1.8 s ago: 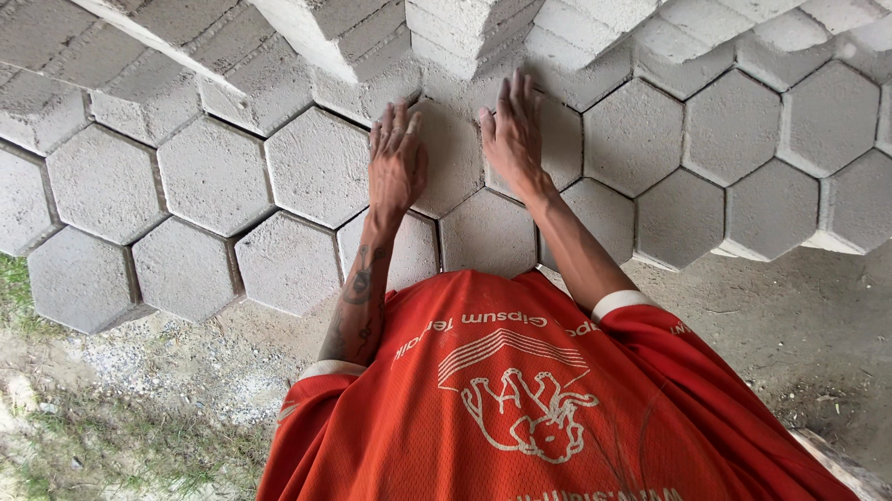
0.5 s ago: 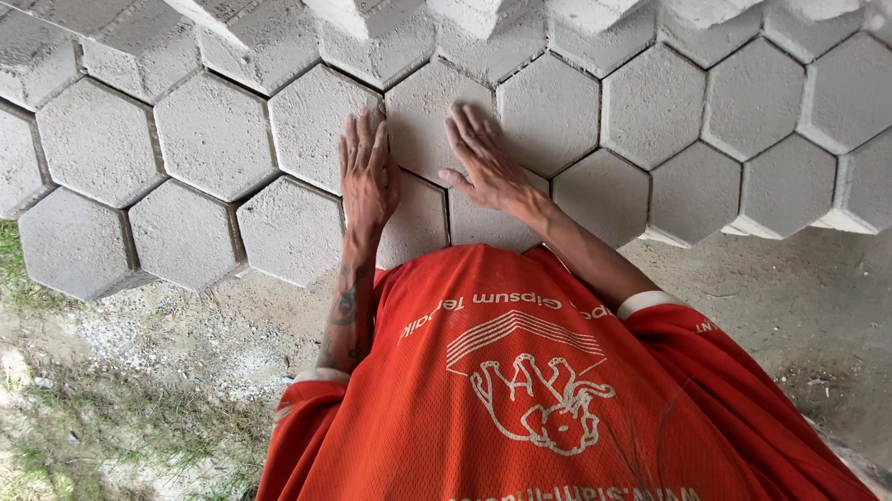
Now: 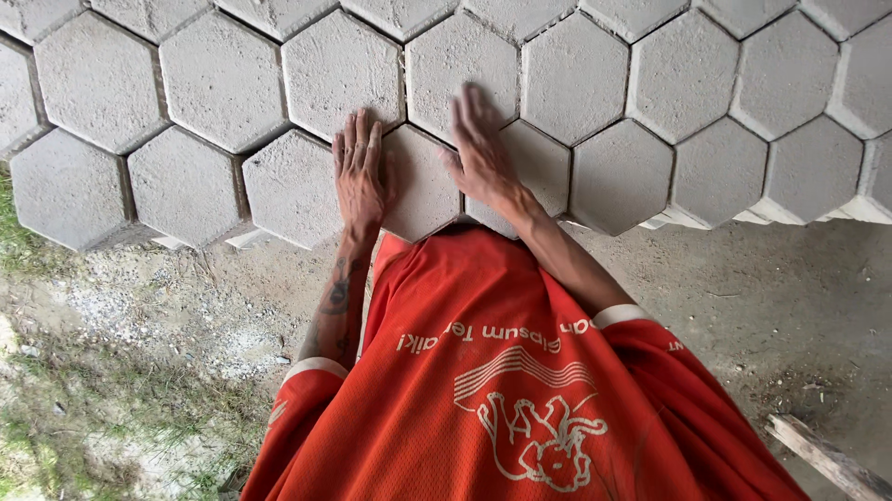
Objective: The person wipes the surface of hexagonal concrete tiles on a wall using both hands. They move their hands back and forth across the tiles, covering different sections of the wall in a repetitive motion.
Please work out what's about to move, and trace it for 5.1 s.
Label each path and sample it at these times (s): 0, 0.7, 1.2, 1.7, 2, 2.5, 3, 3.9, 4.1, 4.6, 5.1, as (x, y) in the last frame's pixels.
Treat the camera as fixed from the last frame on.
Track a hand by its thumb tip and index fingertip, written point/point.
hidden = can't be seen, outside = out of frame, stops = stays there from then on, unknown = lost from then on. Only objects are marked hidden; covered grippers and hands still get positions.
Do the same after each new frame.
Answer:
left hand: (388, 154)/(377, 121) (388, 158)/(379, 126) (391, 164)/(384, 133) (379, 169)/(370, 136) (377, 169)/(368, 133) (394, 148)/(381, 106) (403, 117)/(399, 80) (375, 95)/(378, 41) (371, 79)/(372, 36) (369, 72)/(371, 32) (325, 47)/(322, 11)
right hand: (441, 147)/(451, 98) (456, 170)/(482, 123) (461, 176)/(485, 131) (447, 182)/(469, 135) (445, 179)/(469, 131) (443, 168)/(468, 119) (451, 165)/(473, 117) (400, 109)/(432, 61) (433, 54)/(478, 24) (425, 81)/(470, 48) outside

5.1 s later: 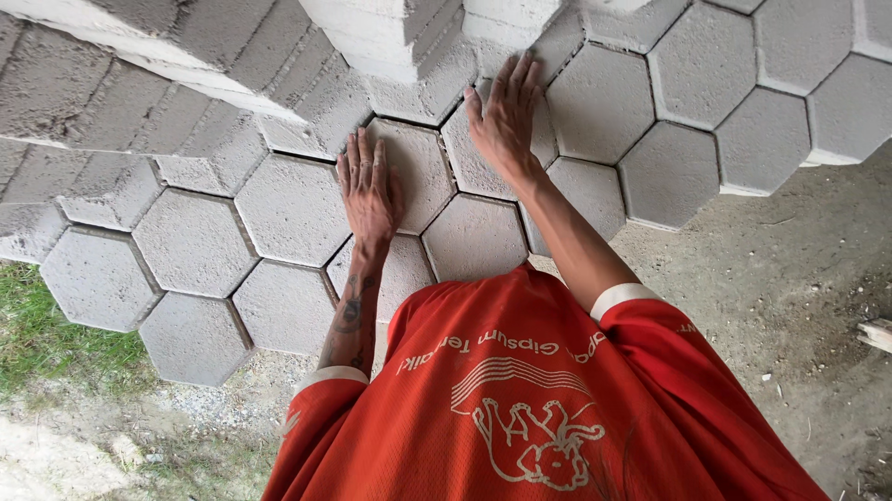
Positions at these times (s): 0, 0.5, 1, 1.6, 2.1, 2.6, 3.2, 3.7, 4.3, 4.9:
left hand: (391, 169)/(381, 140) (387, 167)/(378, 138) (386, 168)/(380, 134) (386, 167)/(384, 136) (491, 204)/(473, 163) (467, 180)/(448, 144) (445, 163)/(443, 138) (442, 152)/(440, 157) (450, 186)/(446, 190) (454, 187)/(452, 185)
right hand: (471, 88)/(515, 55) (425, 92)/(455, 47) (418, 132)/(432, 82) (440, 191)/(435, 146) (498, 153)/(512, 116) (496, 154)/(508, 118) stops

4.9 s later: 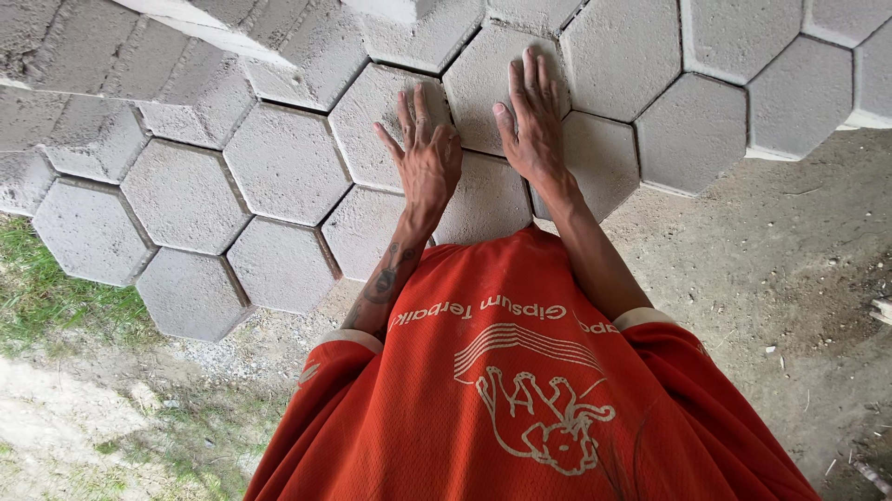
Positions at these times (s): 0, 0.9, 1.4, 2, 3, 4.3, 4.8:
left hand: (456, 141)/(454, 138) (440, 91)/(412, 42) (381, 164)/(355, 131) (375, 163)/(357, 135) (370, 173)/(347, 149) (265, 172)/(255, 140) (262, 175)/(255, 143)
right hand: (498, 106)/(513, 62) (497, 108)/(511, 64) (445, 143)/(463, 93) (449, 141)/(465, 95) (432, 151)/(456, 113) (312, 203)/(315, 156) (313, 166)/(311, 114)

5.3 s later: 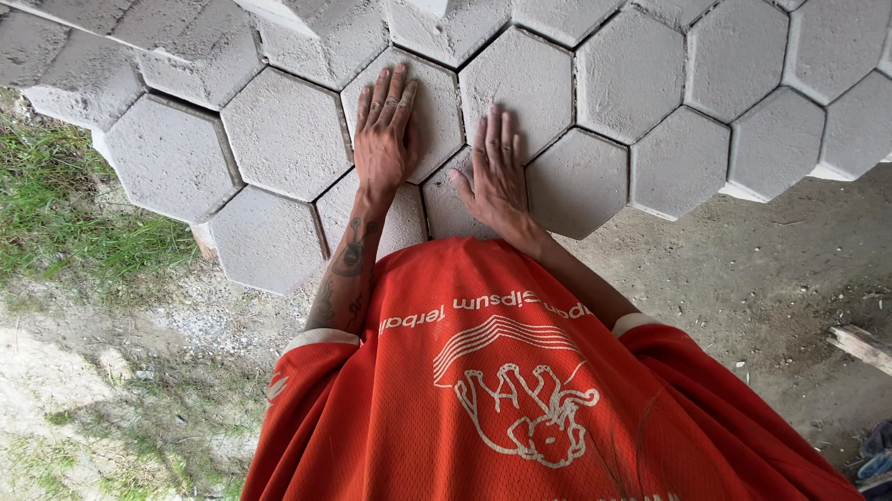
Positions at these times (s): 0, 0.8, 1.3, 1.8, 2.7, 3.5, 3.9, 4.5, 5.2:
left hand: (411, 113)/(415, 80) (411, 109)/(413, 73) (406, 108)/(411, 71) (406, 108)/(407, 72) (392, 142)/(385, 103) (388, 179)/(378, 148) (385, 178)/(378, 148) (389, 175)/(378, 136) (349, 153)/(348, 129)
right hand: (451, 171)/(481, 120) (446, 123)/(457, 70) (462, 14)/outside (436, 55)/(456, 4) (442, 141)/(461, 89) (449, 186)/(467, 148) (445, 195)/(476, 158) (439, 183)/(477, 146) (397, 139)/(424, 83)

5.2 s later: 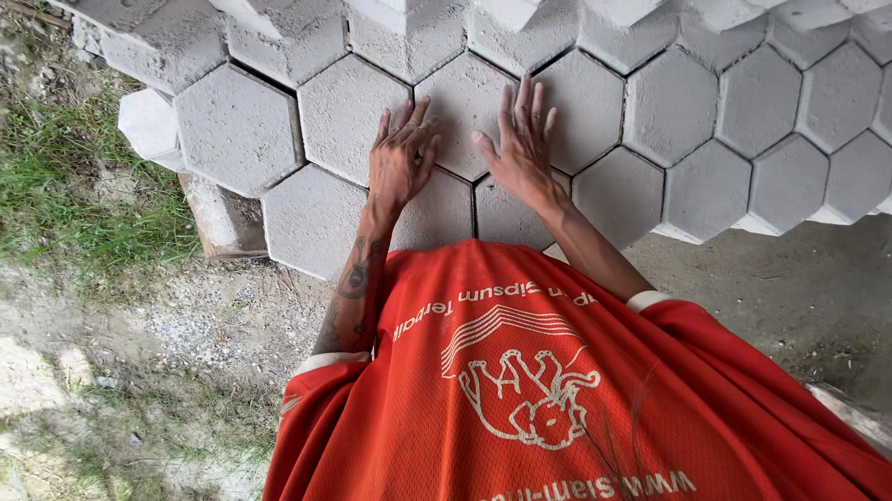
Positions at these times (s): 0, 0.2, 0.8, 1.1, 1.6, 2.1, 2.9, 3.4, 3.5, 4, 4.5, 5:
left hand: (435, 139)/(437, 116) (427, 129)/(421, 99) (422, 120)/(418, 91) (420, 119)/(418, 91) (420, 122)/(418, 92) (391, 142)/(384, 109) (397, 166)/(378, 126) (401, 169)/(381, 130) (401, 170)/(381, 131) (397, 175)/(378, 133) (385, 170)/(363, 131) (390, 172)/(370, 133)
right hand: (476, 133)/(509, 85) (468, 134)/(498, 83) (442, 74)/(478, 25) (432, 67)/(456, 13) (434, 137)/(434, 91) (455, 150)/(472, 105) (445, 168)/(446, 129) (447, 169)/(448, 132) (448, 170)/(449, 135) (445, 175)/(449, 139) (435, 172)/(438, 138) (424, 184)/(442, 152)

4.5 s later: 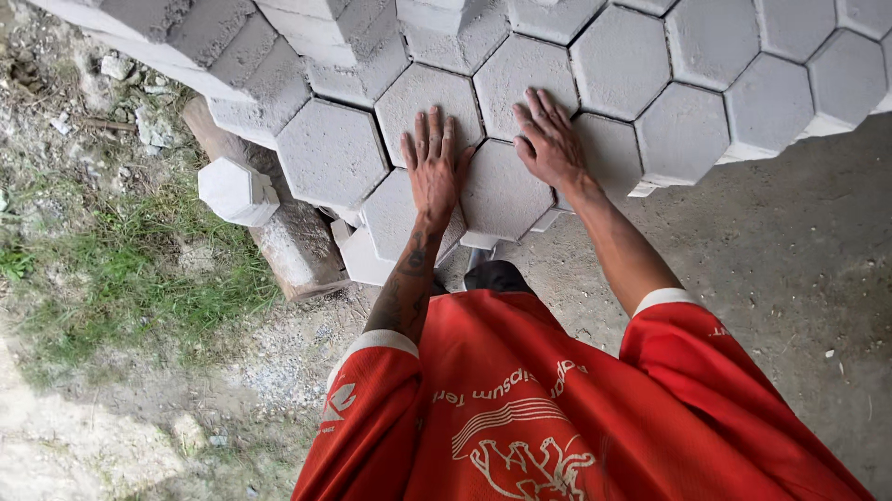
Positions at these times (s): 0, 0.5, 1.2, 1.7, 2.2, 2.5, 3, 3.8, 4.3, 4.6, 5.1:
left hand: (473, 147)/(449, 116) (476, 150)/(452, 118) (468, 136)/(454, 110) (422, 114)/(408, 79) (416, 111)/(406, 77) (415, 112)/(405, 79) (386, 135)/(362, 103) (377, 143)/(361, 112) (377, 147)/(366, 110) stops
right hand: (516, 139)/(515, 106) (511, 150)/(524, 116) (512, 137)/(527, 97) (478, 44)/outside (447, 77)/(463, 32) (417, 79)/(438, 32) (383, 74)/(381, 31) (410, 162)/(402, 125) (429, 184)/(419, 152) (450, 178)/(454, 136) (485, 123)/(510, 92)

